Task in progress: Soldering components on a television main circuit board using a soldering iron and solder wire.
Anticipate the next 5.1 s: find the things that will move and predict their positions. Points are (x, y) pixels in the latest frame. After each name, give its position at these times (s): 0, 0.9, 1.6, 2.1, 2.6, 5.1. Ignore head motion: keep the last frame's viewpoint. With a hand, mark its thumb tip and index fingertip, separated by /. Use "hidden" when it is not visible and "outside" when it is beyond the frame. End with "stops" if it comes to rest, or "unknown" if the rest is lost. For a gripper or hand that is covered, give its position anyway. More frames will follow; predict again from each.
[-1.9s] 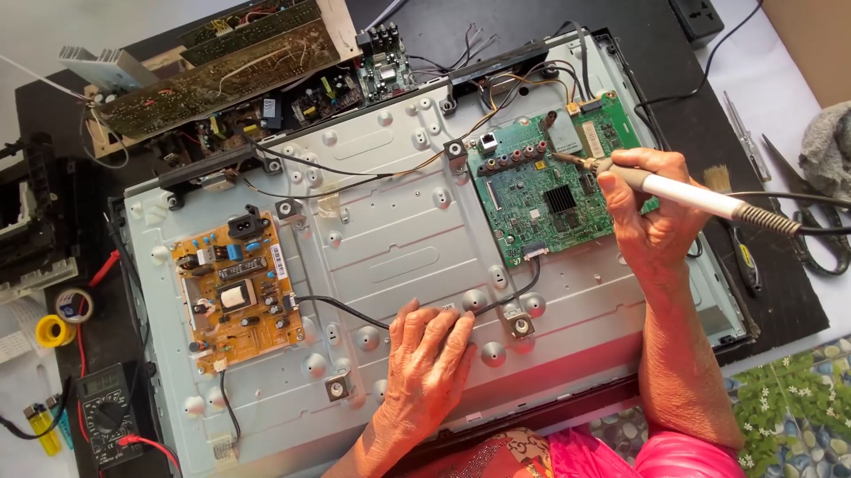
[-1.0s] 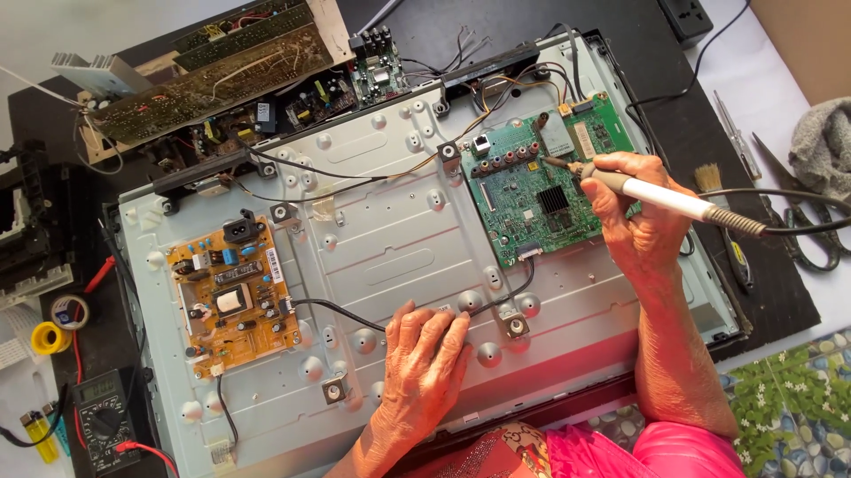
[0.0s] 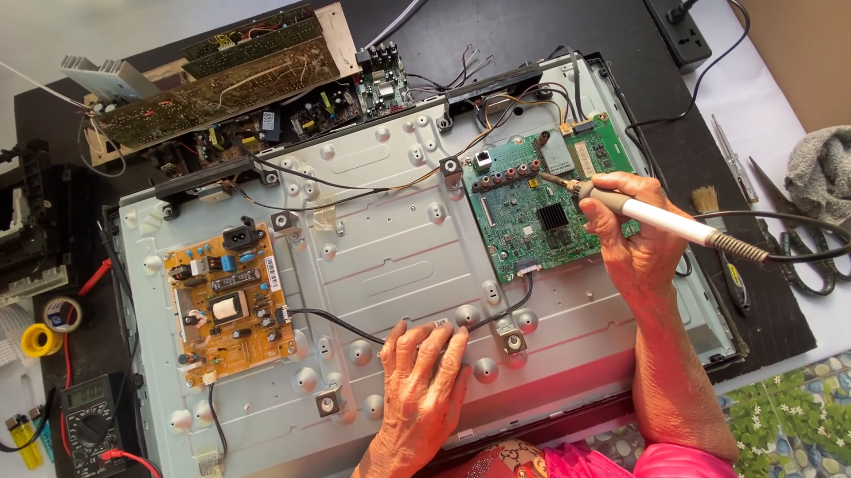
white-handled soldering iron: (652, 216) (637, 222) (627, 231) (628, 236) (627, 227) (587, 195)
left hand: (463, 359)/(462, 331) (456, 361)/(455, 337) (456, 339)/(466, 329) (451, 329)/(466, 327) (448, 335)/(463, 333) (92, 413)/(37, 413)
right hand: (591, 200)/(601, 182) (576, 217)/(582, 199) (565, 227)/(574, 207) (567, 229)/(574, 210) (570, 223)/(575, 207) (601, 198)/(596, 195)

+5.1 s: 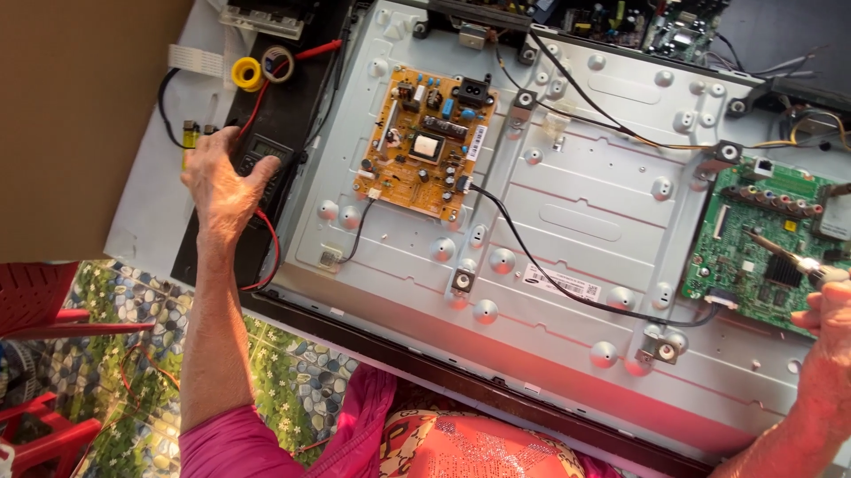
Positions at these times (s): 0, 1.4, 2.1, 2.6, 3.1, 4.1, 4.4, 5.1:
white-handled soldering iron: (827, 275) outside outside outside outside outside outside outside
left hand: (272, 159)/(237, 130) (354, 429)/(364, 445) unknown
right hand: (847, 287)/(835, 281) outside (840, 409)/outside outside outside outside outside outside

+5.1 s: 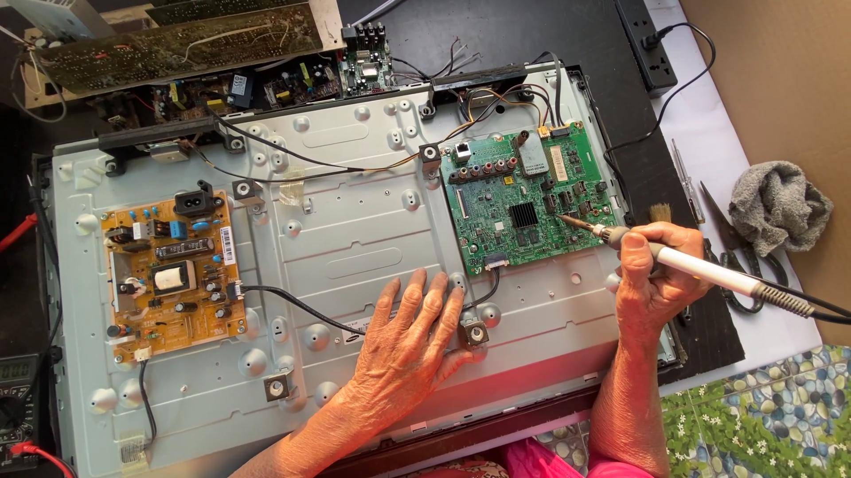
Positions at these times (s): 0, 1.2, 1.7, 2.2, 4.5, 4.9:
white-handled soldering iron: (681, 262) (829, 367) (693, 322) hidden (564, 189) (572, 223)
left hand: (482, 353)/(456, 291) (472, 353)/(457, 297) (446, 439)/(441, 394) (312, 473)/(323, 445) outside/(2, 354) outside
right hand: (640, 236)/(642, 240) (822, 337)/(789, 372) (700, 283)/(709, 300) unknown

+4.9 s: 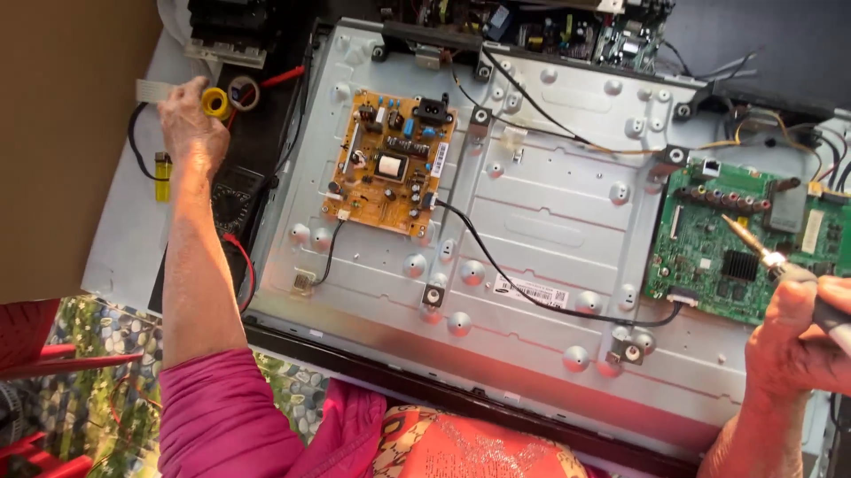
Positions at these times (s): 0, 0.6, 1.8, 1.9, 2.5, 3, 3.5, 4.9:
white-handled soldering iron: (811, 292) outside (786, 316) (784, 317) (790, 322) (793, 324) (785, 327) (778, 330)
yellow solder wire spool: (214, 102) (187, 97) (712, 249) (716, 257) (722, 262) (729, 272) (718, 281) (715, 266)
left hand: (202, 122)/(205, 79) (193, 102)/(176, 82) (686, 273)/(728, 221) (688, 275)/(732, 229) (703, 281)/(722, 224) (705, 284)/(718, 260) (700, 295)/(713, 270) (695, 280)/(723, 250)
right hand: (807, 282)/(819, 290) (812, 275)/outside (726, 272)/(745, 244) (720, 274)/(740, 247) (733, 261)/(739, 255) (737, 262)/(742, 264) (722, 271)/(729, 273) (716, 271)/(715, 271)

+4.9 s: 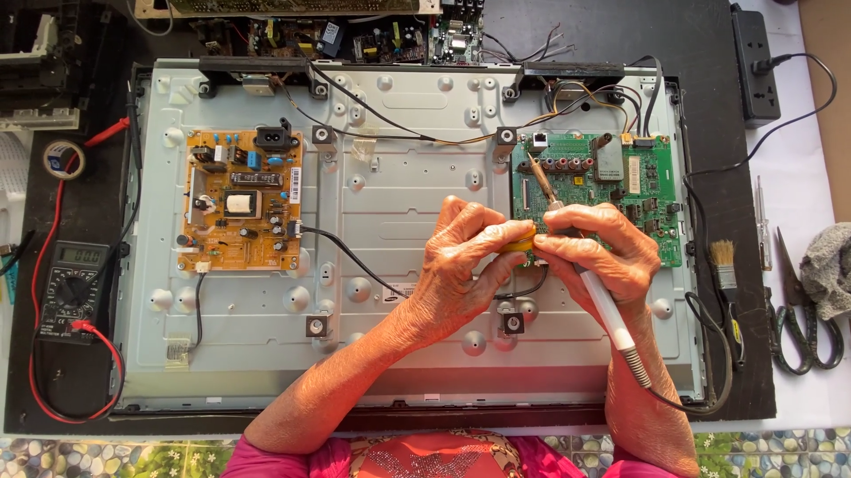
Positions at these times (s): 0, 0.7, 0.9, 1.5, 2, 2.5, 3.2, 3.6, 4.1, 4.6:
white-handled soldering iron: (592, 281) (600, 283) (606, 282) (612, 280) (609, 278) (605, 276) (571, 270) (584, 265) (687, 259) (624, 260)
yellow solder wire spool: (520, 242) (520, 243) (527, 239) (509, 241) (507, 236) (503, 235) (511, 241) (512, 231) (505, 211) (498, 217)
left hand: (525, 254)/(534, 223) (512, 246)/(528, 212) (515, 244)/(538, 214) (505, 242)/(509, 224) (501, 239)/(504, 226) (499, 238)/(500, 225) (499, 244)/(505, 232) (508, 241)/(506, 227) (498, 228)/(488, 216) (487, 230)/(485, 217)
right hand: (536, 243)/(537, 243) (543, 241)/(551, 242) (546, 240)/(554, 241) (551, 240)/(561, 238) (548, 240)/(557, 238) (548, 235)/(556, 237) (526, 241)/(525, 222) (535, 235)/(544, 210) (625, 229)/(646, 218) (558, 235)/(572, 232)

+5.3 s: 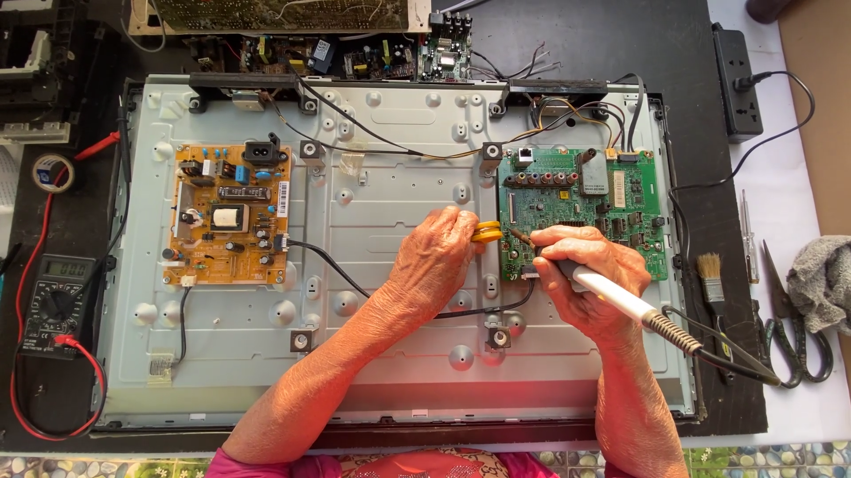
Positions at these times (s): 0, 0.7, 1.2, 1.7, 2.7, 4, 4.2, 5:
white-handled soldering iron: (598, 284) (563, 341) (566, 343) (574, 340) stops
left hand: (476, 245)/(470, 234) (479, 244)/(469, 232) (476, 245)/(471, 231) (475, 247)/(469, 233) (488, 246)/(478, 236) (488, 240)/(486, 231) (487, 244)/(488, 229) (489, 252)/(480, 244)
right hand: (537, 254)/(549, 257) (531, 305)/(525, 297) (536, 306)/(527, 299) (540, 306)/(535, 298) (542, 303)/(542, 295) stops

